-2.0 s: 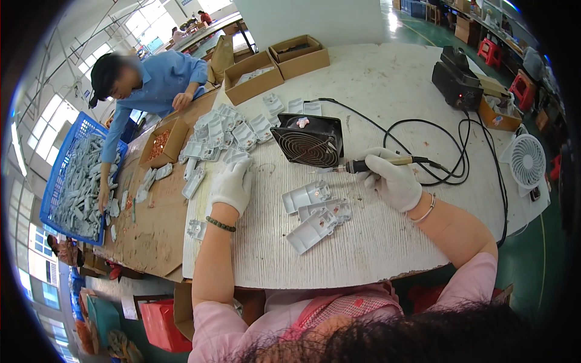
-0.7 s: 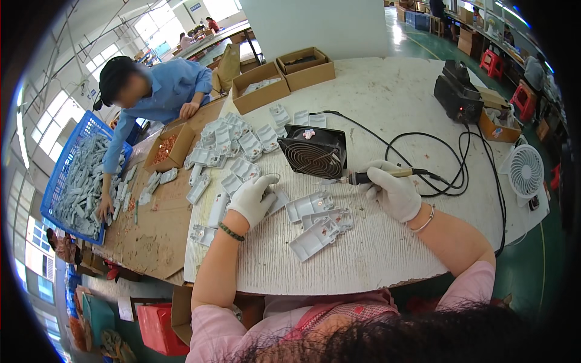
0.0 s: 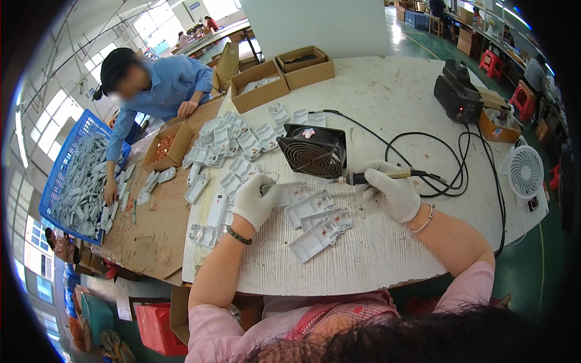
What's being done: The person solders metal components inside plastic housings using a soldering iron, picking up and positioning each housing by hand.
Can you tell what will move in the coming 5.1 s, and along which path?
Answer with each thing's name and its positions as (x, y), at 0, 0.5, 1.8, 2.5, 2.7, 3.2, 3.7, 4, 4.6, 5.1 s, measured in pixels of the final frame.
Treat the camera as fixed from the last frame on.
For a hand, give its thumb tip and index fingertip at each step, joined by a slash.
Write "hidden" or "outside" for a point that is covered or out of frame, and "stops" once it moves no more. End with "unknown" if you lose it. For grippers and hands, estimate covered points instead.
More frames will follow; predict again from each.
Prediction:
grey plastic housing: (290, 193) (304, 196) (309, 195) (314, 203) (310, 205) (310, 205) (310, 205) hidden hidden hidden
grey plastic housing: (243, 169) (243, 169) (243, 169) (243, 169) (243, 169) (280, 184) (287, 181) (305, 196) stops
left hand: (275, 187)/(272, 185) (290, 194)/(288, 193) (293, 193)/(289, 191) (298, 198)/(297, 196) (282, 188)/(281, 182) (272, 188)/(272, 177) (285, 198)/(278, 192) (295, 213)/(289, 207) stops
right hand: (370, 172)/(361, 173) (365, 180)/(357, 181) (361, 186)/(353, 186) (372, 171)/(364, 170) (374, 170)/(366, 171) (373, 171)/(364, 171) (374, 171)/(365, 172) (371, 174)/(362, 174) (363, 184)/(355, 184) (362, 185)/(354, 185)

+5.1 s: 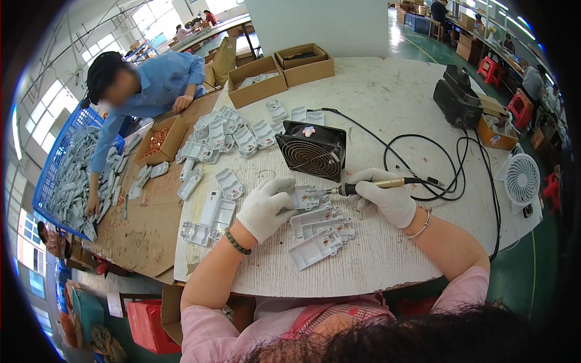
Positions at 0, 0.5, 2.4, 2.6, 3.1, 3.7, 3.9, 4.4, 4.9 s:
soldering iron: (360, 188) (358, 190) (359, 188) (358, 190) (358, 191) (357, 194) (360, 188) (362, 178) (364, 173)
grey plastic housing: (229, 183) (229, 183) (303, 202) (303, 202) (303, 202) (303, 202) (304, 201) (299, 199) (301, 197)
right hand: (360, 187)/(352, 186) (358, 191)/(350, 190) (362, 184)/(353, 184) (359, 188)/(350, 187) (358, 189)/(350, 188) (357, 193)/(349, 193) (361, 186)/(351, 185) (359, 173)/(349, 173) (360, 167)/(352, 170)

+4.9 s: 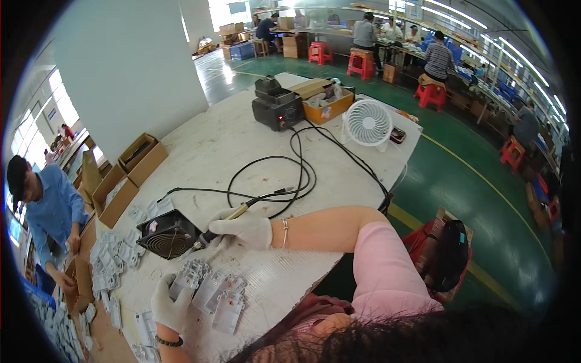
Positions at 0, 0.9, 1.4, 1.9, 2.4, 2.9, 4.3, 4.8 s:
soldering iron: (220, 228) (219, 221) (220, 219) (230, 211) (229, 210) (232, 207) (226, 220) (229, 210)
black square fume fan: (169, 235) (169, 235) (169, 235) (169, 235) (169, 235) (169, 235) (175, 220) (172, 222)
grey plastic housing: (188, 277) (176, 282) (222, 288) (206, 306) (173, 319) outside hidden hidden
grey plastic housing: (209, 289) (209, 289) (233, 294) (215, 309) (179, 323) outside hidden hidden
grey plastic housing: (224, 293) (224, 293) (241, 302) (221, 313) (184, 326) outside hidden hidden
grey plastic housing: (228, 312) (228, 312) (249, 310) (227, 320) (190, 330) outside hidden hidden
grey plastic housing: (145, 354) (145, 354) (145, 354) (145, 354) (145, 354) (145, 354) (145, 354) (142, 336)
left hand: (185, 292)/(176, 279) (183, 295)/(172, 286) (243, 316)/(229, 299) (224, 326)/(207, 313) (188, 333)/(174, 331) outside (155, 221)/(152, 217) (148, 331)/(123, 320)
right hand: (212, 225)/(210, 231) (217, 219)/(211, 225) (218, 215)/(211, 222) (223, 207)/(217, 214) (225, 207)/(219, 211) (227, 202)/(222, 208) (220, 220)/(217, 226) (226, 207)/(221, 212)

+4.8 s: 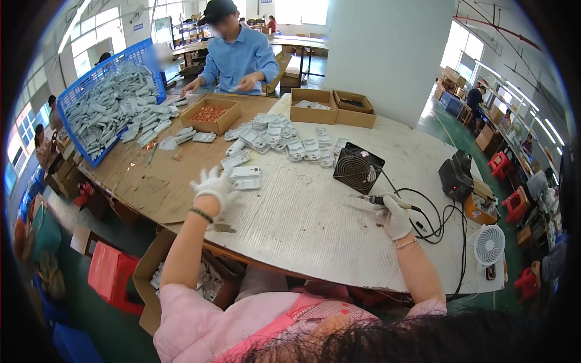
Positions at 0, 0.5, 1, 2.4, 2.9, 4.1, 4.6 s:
soldering iron: (385, 201) (387, 202) (389, 208) (406, 214) hidden hidden hidden
grey plastic housing: (241, 193) (270, 184) (311, 191) stops
left hand: (239, 196)/(229, 170) (276, 197)/(274, 177) (339, 155)/(339, 146) (253, 82)/(260, 79) (251, 125)/(262, 121) (314, 166)/(302, 180) (289, 172)/(279, 181)
right hand: (386, 198)/(379, 197) (388, 198)/(382, 198) (391, 200)/(385, 204) (410, 206)/(403, 210) (411, 205)/(401, 208) (340, 168)/(332, 172) (322, 173)/(314, 178)

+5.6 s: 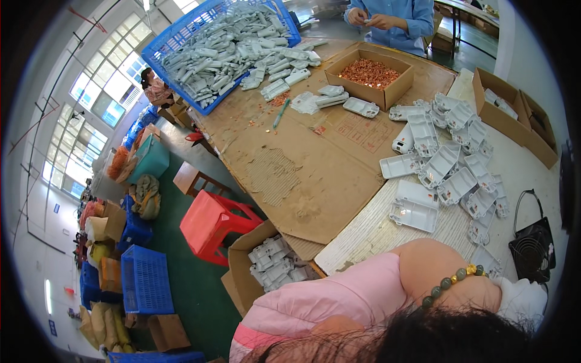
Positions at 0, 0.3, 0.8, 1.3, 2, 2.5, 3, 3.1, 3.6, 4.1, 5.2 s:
soldering iron: hidden hidden hidden hidden (521, 286) (523, 273) hidden hidden hidden hidden hidden
grey plastic housing: (487, 261) (487, 261) (487, 261) (487, 261) (487, 258) (487, 257) (500, 250) (497, 244) (503, 272) hidden hidden
left hand: (482, 297)/(476, 284) (480, 302)/(476, 290) (476, 309)/(477, 298) (481, 315)/(486, 305) (483, 277)/(495, 263) (474, 267)/(485, 243) (497, 267)/(503, 236) (494, 259)/(495, 233) (494, 266)/(502, 256) (493, 265)/(496, 261) (492, 270)/(492, 266)
right hand: (505, 274)/(495, 272) (506, 286)/(495, 282) (506, 301)/(495, 296) (513, 305)/(503, 298) (528, 285)/(522, 288) (531, 274)/(524, 273) (531, 278)/(523, 275) (531, 284)/(523, 272) unknown

